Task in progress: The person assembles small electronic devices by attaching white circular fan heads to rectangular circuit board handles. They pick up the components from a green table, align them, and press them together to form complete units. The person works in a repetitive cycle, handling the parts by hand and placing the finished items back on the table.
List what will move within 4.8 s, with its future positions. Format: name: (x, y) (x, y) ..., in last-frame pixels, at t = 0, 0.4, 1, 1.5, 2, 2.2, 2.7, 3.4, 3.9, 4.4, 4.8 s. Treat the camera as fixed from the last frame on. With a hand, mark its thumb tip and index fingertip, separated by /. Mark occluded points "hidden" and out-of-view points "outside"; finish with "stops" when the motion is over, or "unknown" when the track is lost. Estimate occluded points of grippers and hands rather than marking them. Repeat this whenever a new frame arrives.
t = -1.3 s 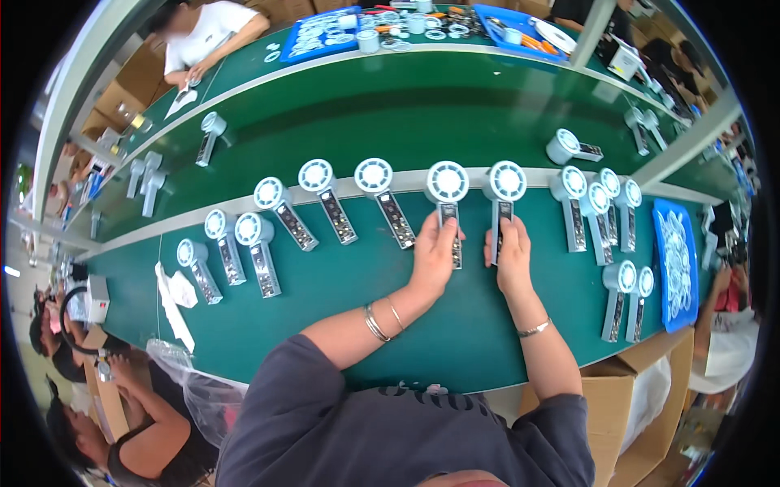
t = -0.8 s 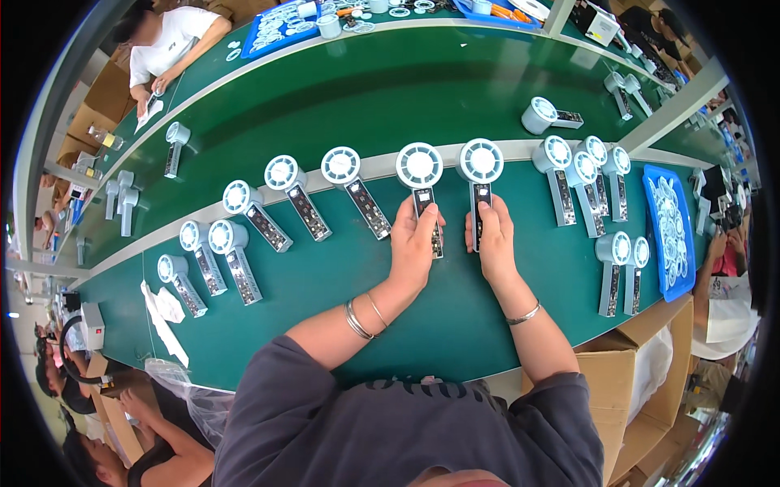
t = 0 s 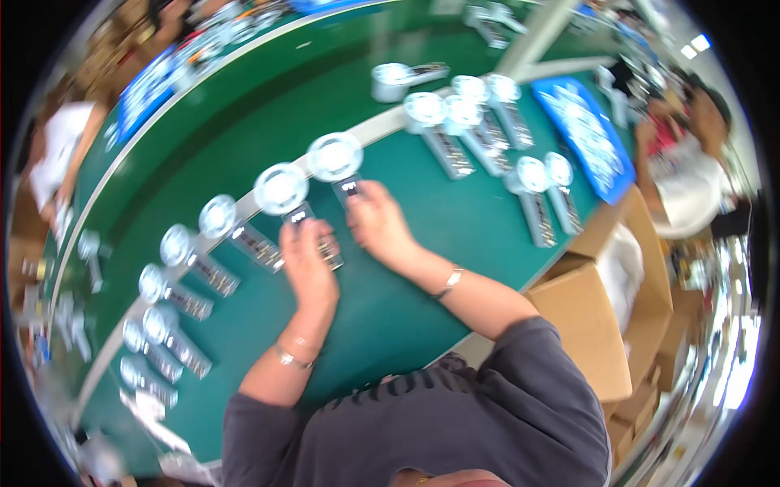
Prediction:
light blue handheld fan with exposed circuit board: (296, 213) (295, 213) (296, 216) (296, 232) (289, 240) (293, 242) (291, 236) (289, 231) stops
light blue handheld fan with exposed circuit board: (346, 183) (346, 186) (347, 190) (359, 196) (357, 199) (356, 199) (350, 199) stops
left hand: (309, 222)/(315, 223) (307, 223)/(314, 222) (314, 225)/(312, 211) (317, 241)/(309, 223) (310, 249)/(312, 234) (317, 250)/(308, 225) (313, 244)/(304, 220) (308, 239)/(311, 227) stops
right hand: (350, 199)/(351, 188) (355, 200)/(351, 189) (359, 204)/(351, 195) (369, 214)/(360, 188) (372, 214)/(362, 206) (371, 215)/(361, 205) (367, 215)/(356, 197) stops

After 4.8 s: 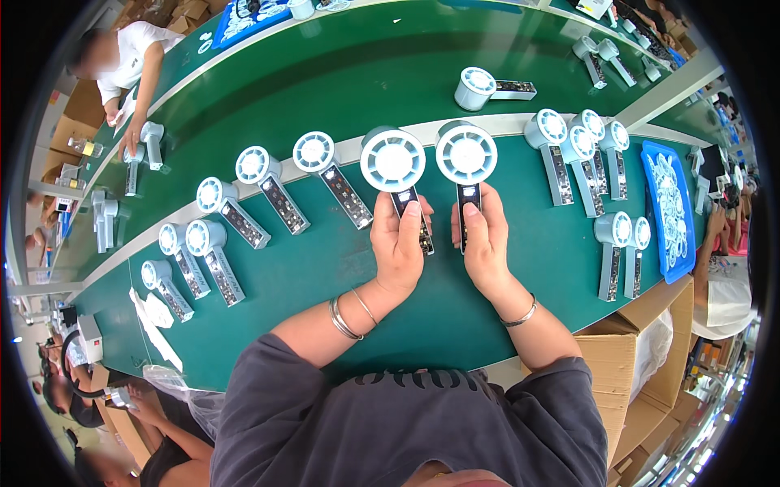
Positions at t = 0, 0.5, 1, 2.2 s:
light blue handheld fan with exposed circuit board: (401, 189) (392, 172) (391, 165) (375, 187)
light blue handheld fan with exposed circuit board: (468, 181) (435, 163) (437, 171) (437, 171)
left hand: (411, 203)/(417, 200) (419, 184)/(407, 179) (421, 177)/(385, 161) (239, 270)/(228, 270)
right hand: (472, 204)/(461, 186) (431, 178)/(445, 185) (493, 96)/(495, 78) (271, 226)/(279, 203)

